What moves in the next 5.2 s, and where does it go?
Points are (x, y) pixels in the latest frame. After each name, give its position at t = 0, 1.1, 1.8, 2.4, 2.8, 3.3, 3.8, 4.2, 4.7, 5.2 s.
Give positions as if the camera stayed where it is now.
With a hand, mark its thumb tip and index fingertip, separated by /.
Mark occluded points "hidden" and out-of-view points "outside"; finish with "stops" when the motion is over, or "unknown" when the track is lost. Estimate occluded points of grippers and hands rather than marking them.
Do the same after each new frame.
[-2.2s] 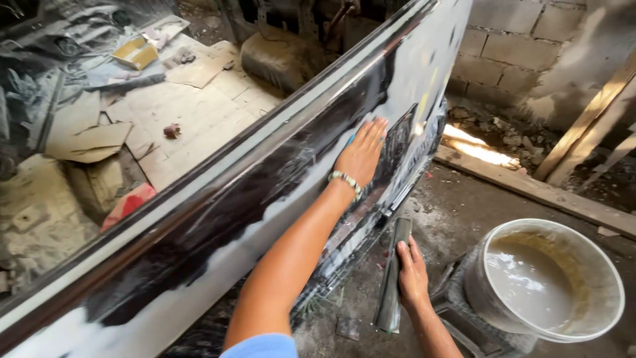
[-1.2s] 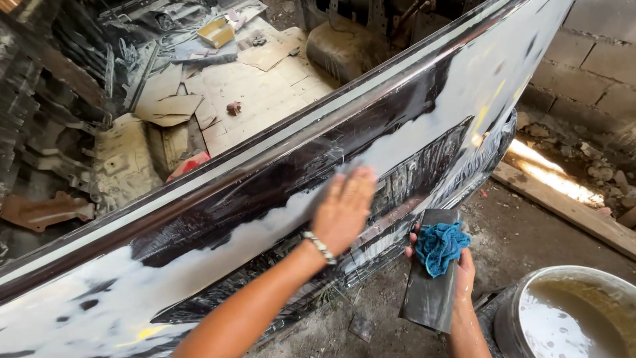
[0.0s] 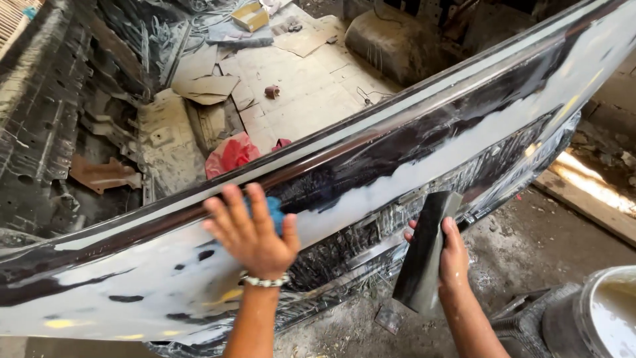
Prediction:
green sanding block wrapped in dark sandpaper: (425, 252) (438, 183) (495, 201) (533, 206) (477, 200) (442, 208) (439, 178) (453, 156) (437, 163) (448, 153)
blue cloth: (264, 215) (268, 216) (494, 92) (482, 137) (371, 185) (399, 141) (381, 152) (378, 147) stops
left hand: (292, 210)/(256, 182) (291, 212)/(278, 188) (541, 86)/(570, 49) (502, 152)/(528, 124) (399, 201)/(423, 175) (424, 171)/(453, 138) (404, 192)/(419, 164) (407, 184)/(413, 163) (405, 182)/(412, 161) (405, 179)/(412, 156)
right hand: (450, 219)/(429, 210) (449, 168)/(480, 149) (504, 181)/(528, 162) (548, 182)/(565, 168) (485, 178)/(511, 157) (457, 186)/(485, 169) (426, 173)/(465, 144) (432, 158)/(470, 134) (425, 160)/(461, 134) (436, 145)/(476, 120)

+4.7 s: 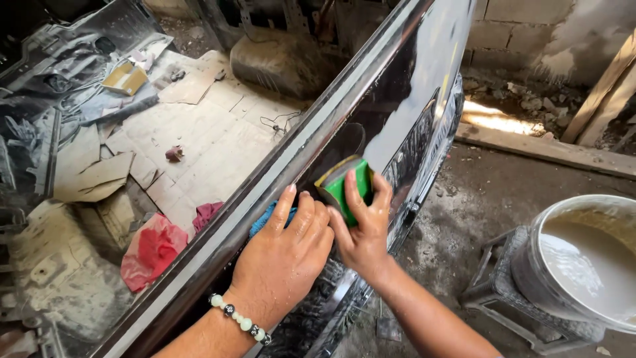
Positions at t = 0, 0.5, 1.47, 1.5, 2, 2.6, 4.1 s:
green sanding block wrapped in dark sandpaper: (346, 204) (351, 189) (344, 201) (347, 192) (367, 178) (377, 172) (367, 168)
blue cloth: (268, 220) (269, 221) (301, 231) (301, 231) (305, 233) (306, 234) (318, 234)
left hand: (320, 247)/(317, 218) (318, 244)/(315, 214) (310, 217)/(303, 205) (310, 217)/(303, 206) (308, 221)/(299, 210) (312, 224)/(306, 204) (314, 225)/(321, 170)
right hand: (334, 203)/(354, 165) (336, 183)/(361, 145) (330, 210)/(343, 173) (333, 196)/(350, 158) (348, 173)/(379, 136) (356, 164)/(386, 129) (346, 170)/(375, 130)

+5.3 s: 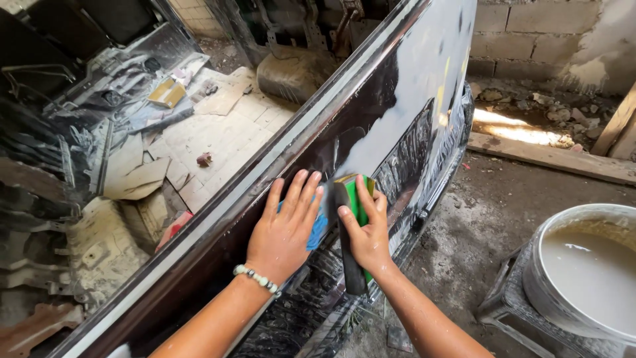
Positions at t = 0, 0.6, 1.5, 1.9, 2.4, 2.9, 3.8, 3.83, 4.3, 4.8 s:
green sanding block wrapped in dark sandpaper: (353, 229) (345, 181) (330, 209) (332, 208) (339, 214) (337, 228) (294, 283) (301, 276) (290, 260) (263, 285)
blue cloth: (314, 226) (298, 228) (294, 234) (243, 285) (262, 302) (261, 303) (205, 351) (205, 356) (195, 353) (193, 342)
left hand: (307, 225)/(317, 184) (289, 228)/(293, 182) (282, 230)/(287, 188) (233, 276)/(259, 226) (260, 289)/(281, 245) (256, 291)/(271, 250) (198, 341)/(225, 291) (194, 346)/(222, 295) (182, 343)/(213, 296) (178, 335)/(208, 288)
right hand: (340, 209)/(358, 175) (331, 175)/(352, 144) (318, 200)/(334, 174) (322, 200)/(338, 174) (334, 188)/(356, 163) (333, 199)/(350, 171) (287, 252)/(306, 225) (295, 241)/(315, 215) (284, 237)/(309, 213) (265, 250)/(285, 223)

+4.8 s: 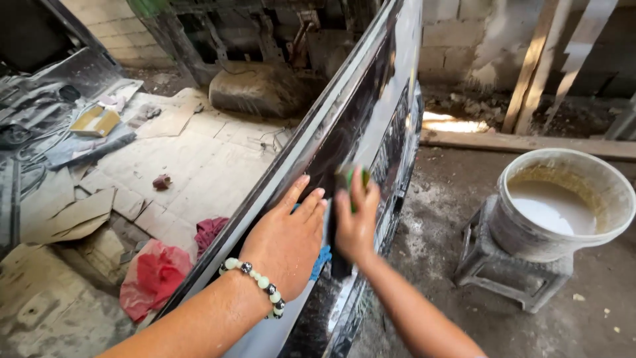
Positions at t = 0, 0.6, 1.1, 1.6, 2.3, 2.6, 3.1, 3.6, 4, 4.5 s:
green sanding block wrapped in dark sandpaper: (346, 219) (343, 230) (352, 193) (340, 230) (347, 219) (345, 228) (357, 197) (343, 221) (352, 198) (345, 218)
left hand: (308, 251)/(320, 210) (307, 252)/(318, 211) (307, 249)/(317, 209) (308, 251)/(319, 210) (310, 251)/(320, 208) (312, 251)/(321, 209) (316, 251)/(323, 205) (317, 263)/(324, 204) (315, 264)/(322, 205) (315, 247)/(325, 200)
right hand: (343, 186)/(359, 158) (340, 197)/(357, 170) (344, 176)/(362, 150) (340, 196)/(358, 169) (340, 197)/(357, 170) (336, 208)/(353, 179) (351, 178)/(368, 150) (341, 205)/(356, 174) (346, 186)/(364, 156) (343, 190)/(360, 160)

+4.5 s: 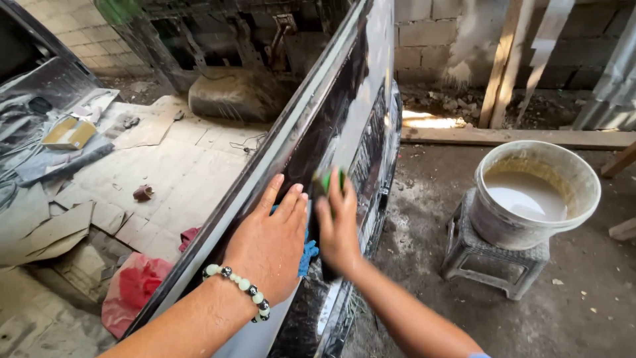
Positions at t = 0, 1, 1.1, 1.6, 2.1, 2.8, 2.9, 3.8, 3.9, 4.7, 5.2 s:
green sanding block wrapped in dark sandpaper: (328, 221) (338, 207) (335, 214) (346, 188) (327, 227) (355, 179) (357, 193) (375, 251) (375, 253) (339, 258) (330, 231)
blue cloth: (307, 254) (310, 257) (308, 256) (309, 253) (309, 257) (306, 253) (309, 250) (329, 251) (324, 256) (301, 280) (290, 287)
left hand: (296, 252)/(304, 204) (297, 258)/(306, 207) (296, 257)/(306, 206) (295, 255)/(305, 206) (295, 256)/(305, 207) (296, 249)/(306, 207) (301, 244)/(311, 203) (318, 248)/(322, 207) (315, 254)/(320, 212) (288, 293)/(301, 231) (273, 309)/(284, 242)
right hand: (325, 193)/(340, 162) (331, 184)/(347, 155) (328, 194)/(343, 165) (335, 166)/(352, 140) (322, 206)/(336, 175) (350, 150)/(364, 125) (358, 156)/(371, 134) (374, 209)/(372, 189) (372, 211)/(371, 190) (326, 225)/(339, 195) (317, 205)/(332, 177)

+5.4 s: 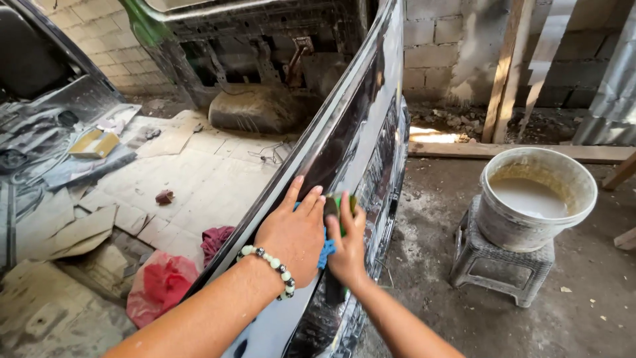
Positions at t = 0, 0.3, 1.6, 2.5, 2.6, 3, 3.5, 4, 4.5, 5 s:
green sanding block wrapped in dark sandpaper: (337, 245) (341, 235) (347, 217) (350, 214) (340, 247) (332, 262) (343, 247) (342, 247) (324, 293) (334, 258)
blue cloth: (325, 250) (324, 249) (327, 245) (326, 237) (332, 233) (329, 218) (332, 228) (336, 214) (339, 201) (343, 188)
left hand: (311, 249)/(318, 209) (310, 247)/(317, 214) (315, 244)/(318, 209) (312, 230)/(313, 208) (316, 224)/(317, 206) (323, 210)/(332, 197) (320, 228)/(321, 206) (323, 220)/(323, 210) (337, 188)/(333, 183) (338, 171)/(344, 162)
right hand: (334, 206)/(349, 181) (341, 192)/(357, 169) (343, 182)/(360, 161) (340, 198)/(356, 173) (342, 220)/(355, 184) (331, 222)/(348, 196) (335, 222)/(348, 192) (333, 223)/(351, 195) (313, 267)/(330, 236) (326, 231)/(341, 204)

